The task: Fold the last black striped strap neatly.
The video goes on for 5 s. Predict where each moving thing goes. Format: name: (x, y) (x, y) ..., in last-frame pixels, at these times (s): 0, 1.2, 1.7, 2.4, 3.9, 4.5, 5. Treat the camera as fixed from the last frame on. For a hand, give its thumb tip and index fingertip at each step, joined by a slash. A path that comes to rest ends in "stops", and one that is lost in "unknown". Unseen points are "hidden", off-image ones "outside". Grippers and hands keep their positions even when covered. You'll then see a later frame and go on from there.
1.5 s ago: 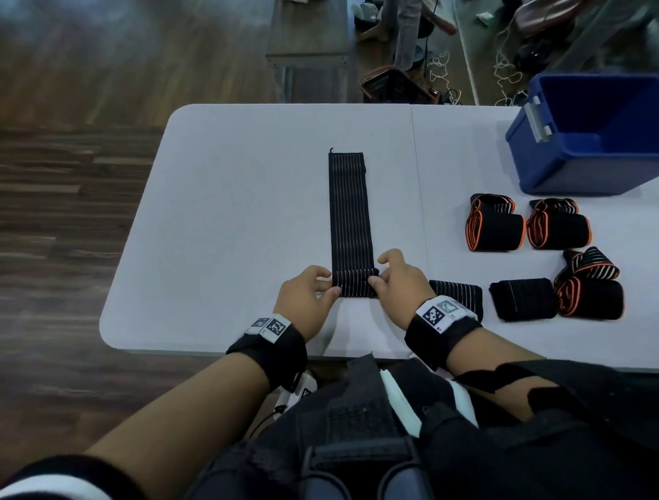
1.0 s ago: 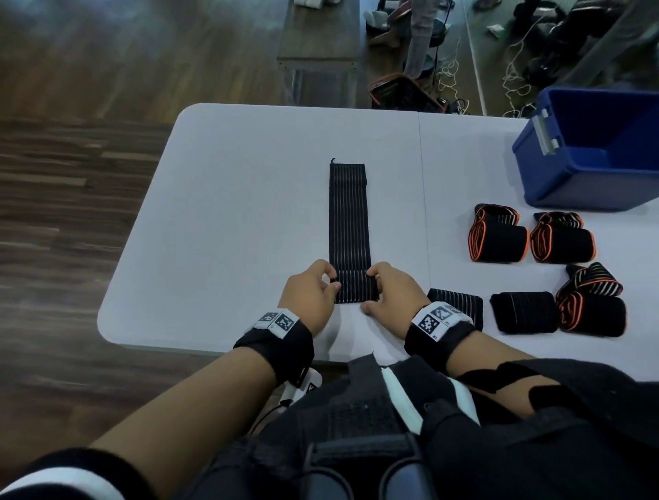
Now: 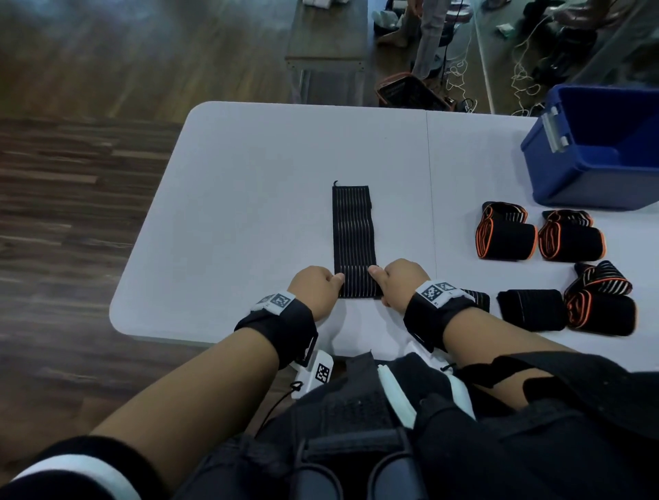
black striped strap: (354, 247) (351, 257) (351, 263) (350, 256) (342, 260) (397, 263) (440, 245)
left hand: (338, 272)/(329, 292) (338, 273)/(332, 294) (342, 282)/(330, 265) (333, 286)/(336, 256) (337, 282)/(328, 243) (384, 276)/(393, 255) (431, 245)/(423, 231)
right hand: (370, 265)/(387, 296) (372, 270)/(387, 294) (370, 275)/(379, 266) (371, 282)/(368, 258) (353, 275)/(359, 232) (414, 277)/(421, 254) (484, 255)/(489, 248)

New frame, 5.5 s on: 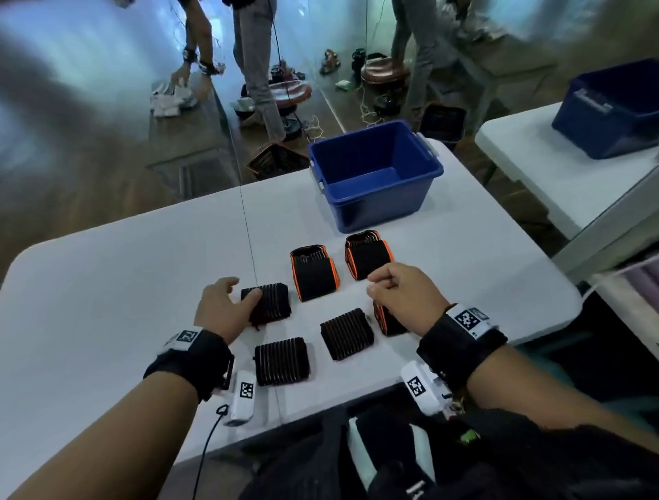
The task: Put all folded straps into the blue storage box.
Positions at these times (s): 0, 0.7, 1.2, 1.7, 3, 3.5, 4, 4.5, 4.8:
black strap with orange edges: (387, 318) (394, 307) (398, 307) (458, 236) (429, 241) (420, 244) stops
black strap with orange edges: (369, 255) (369, 255) (369, 255) (369, 255) (369, 255) (369, 255) (374, 258) (354, 229) (394, 139)
blue storage box: (374, 173) (374, 173) (381, 170) (426, 187) (477, 215) (474, 212) (467, 213) stops
left hand: (258, 290)/(238, 281) (319, 183)/(299, 176) (342, 180)/(332, 165) (375, 193)/(369, 176) (413, 216)/(405, 197) (412, 210)/(406, 196) (385, 269)/(377, 248) (370, 233)/(368, 213) (415, 146)/(423, 121)
right hand: (370, 288)/(368, 281) (410, 329)/(393, 287) (409, 325)/(400, 291) (460, 252)/(466, 224) (445, 242)/(443, 233) (479, 184)/(482, 165) (518, 247)/(540, 208) (518, 247)/(551, 206) (518, 248)/(551, 207)

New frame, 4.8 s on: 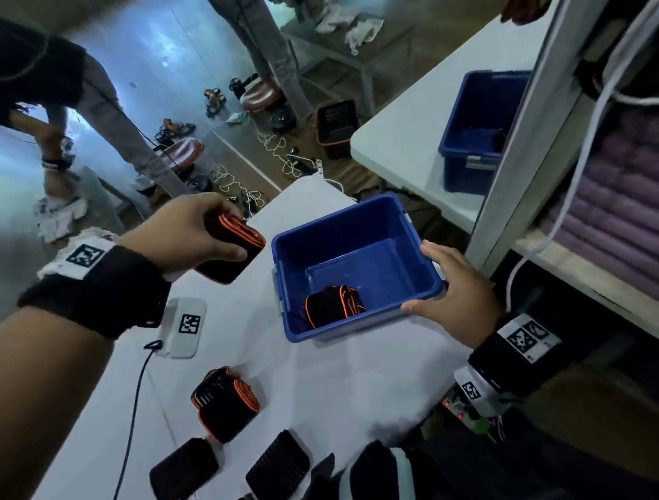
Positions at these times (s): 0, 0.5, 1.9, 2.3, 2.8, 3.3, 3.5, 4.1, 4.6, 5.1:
black strap with orange edges: (229, 247) (351, 256) (333, 268) (316, 277) (293, 289) (293, 289) (293, 289) (293, 289) (293, 289) (298, 297)
black strap with orange edges: (226, 405) (226, 405) (226, 405) (226, 405) (226, 405) (236, 398) (236, 396) (198, 354) (303, 215) (360, 294)
blue storage box: (353, 266) (365, 269) (363, 266) (360, 268) (321, 277) (318, 280) (317, 281) (316, 281) (322, 280) (325, 277)
left hand: (244, 257)/(241, 226) (348, 259)/(353, 245) (352, 302)/(339, 305) (342, 290)/(345, 286) (208, 346)/(207, 326) (232, 427)/(217, 375) (233, 426)/(214, 375) (180, 377)/(176, 345) (300, 234)/(291, 202) (361, 287)/(358, 271)
right hand: (405, 307)/(420, 245) (401, 306)/(419, 245) (405, 306)/(419, 249) (405, 306)/(417, 248) (374, 308)/(382, 252) stops

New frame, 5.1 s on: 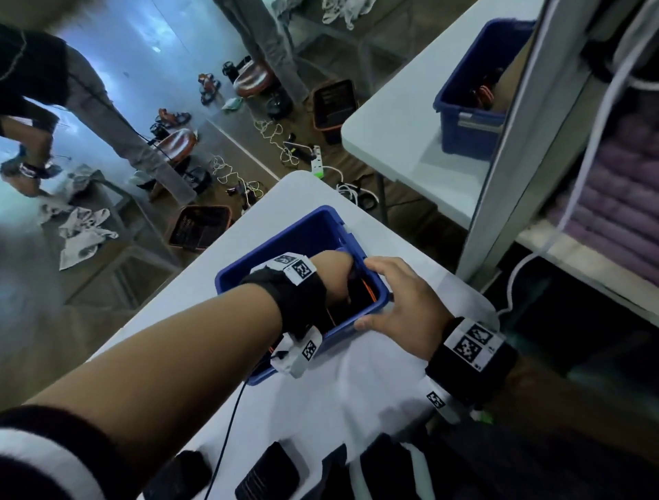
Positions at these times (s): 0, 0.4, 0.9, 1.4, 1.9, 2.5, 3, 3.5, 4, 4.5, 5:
black striped strap: (179, 476) (179, 476) (179, 476) (179, 476) (179, 476) (189, 488) (178, 497) (229, 306) (298, 285) (299, 287) (279, 292)
black strap with orange edges: (290, 301) (295, 304) (300, 306) (274, 311) stops
black strap with orange edges: (355, 294) (348, 300) (324, 316) stops
blue storage box: (306, 292) (306, 292) (303, 294) (299, 296) (276, 310) (259, 329) (259, 328) (262, 329) (267, 330) (273, 324) (258, 325)
left hand: (349, 296)/(346, 278) (337, 293)/(338, 275) (289, 305)/(284, 302) (271, 291)/(294, 280) (158, 488)/(171, 437) outside/(184, 476) outside (221, 329)/(216, 309) (286, 296)/(281, 291) (286, 292)/(278, 289) (231, 303)/(226, 305)
right hand: (355, 322)/(363, 261) (356, 322)/(366, 260) (356, 324)/(365, 260) (354, 327)/(359, 265) (338, 341)/(338, 279) (320, 358)/(322, 296) (318, 357)/(322, 294) (316, 359)/(322, 295) (314, 353)/(321, 291) (320, 349)/(325, 290) (315, 344)/(322, 295)

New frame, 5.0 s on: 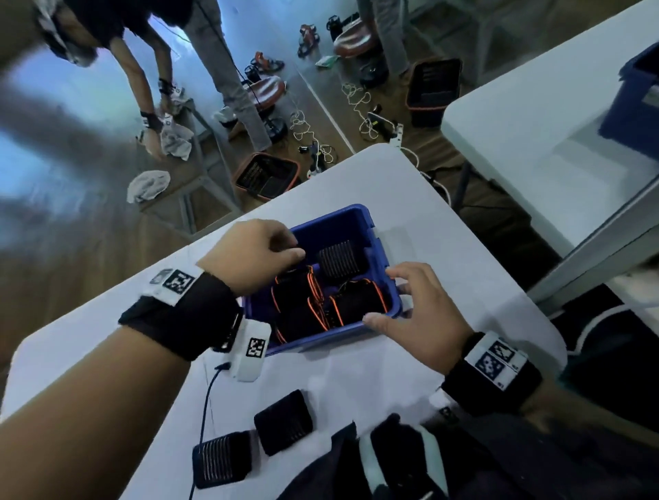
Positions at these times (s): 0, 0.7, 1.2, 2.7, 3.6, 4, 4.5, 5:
black striped strap: (221, 459) (221, 459) (221, 459) (221, 459) (229, 462) (231, 445) (285, 283) (292, 283)
black striped strap: (283, 422) (287, 420) (283, 436) (342, 279) stops
left hand: (302, 252)/(296, 252) (279, 425)/(285, 399) (283, 451)/(275, 425) (318, 260)/(315, 242) (222, 470)/(224, 451) (225, 458)/(225, 432) (283, 292)/(275, 273) (289, 295)/(288, 272)
right hand: (369, 315)/(387, 271) (375, 291)/(381, 257) stops

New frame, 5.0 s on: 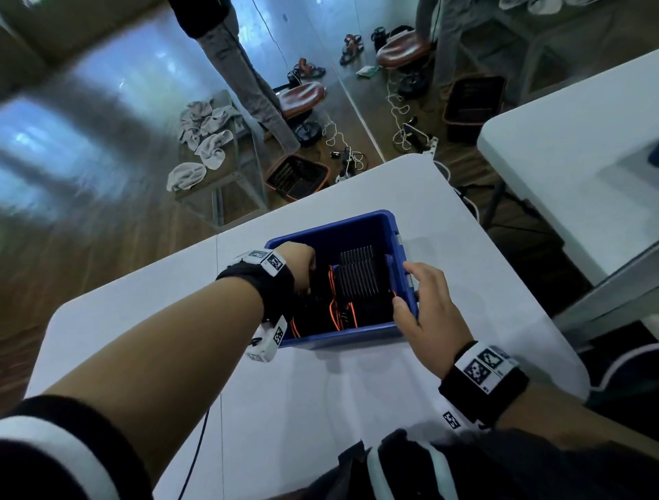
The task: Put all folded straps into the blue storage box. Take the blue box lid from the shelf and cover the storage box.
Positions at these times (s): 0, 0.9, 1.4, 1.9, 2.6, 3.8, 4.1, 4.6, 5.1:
black striped strap: (312, 280) (306, 301) (306, 301) hidden hidden hidden hidden hidden hidden
blue storage box: (339, 279) (338, 291) (333, 312) hidden hidden hidden hidden hidden hidden
left hand: (307, 292)/(309, 270) (268, 298)/(269, 288) (267, 307)/(267, 288) unknown
right hand: (396, 300)/(403, 266) (401, 306)/(408, 273) (402, 331)/(421, 295) unknown

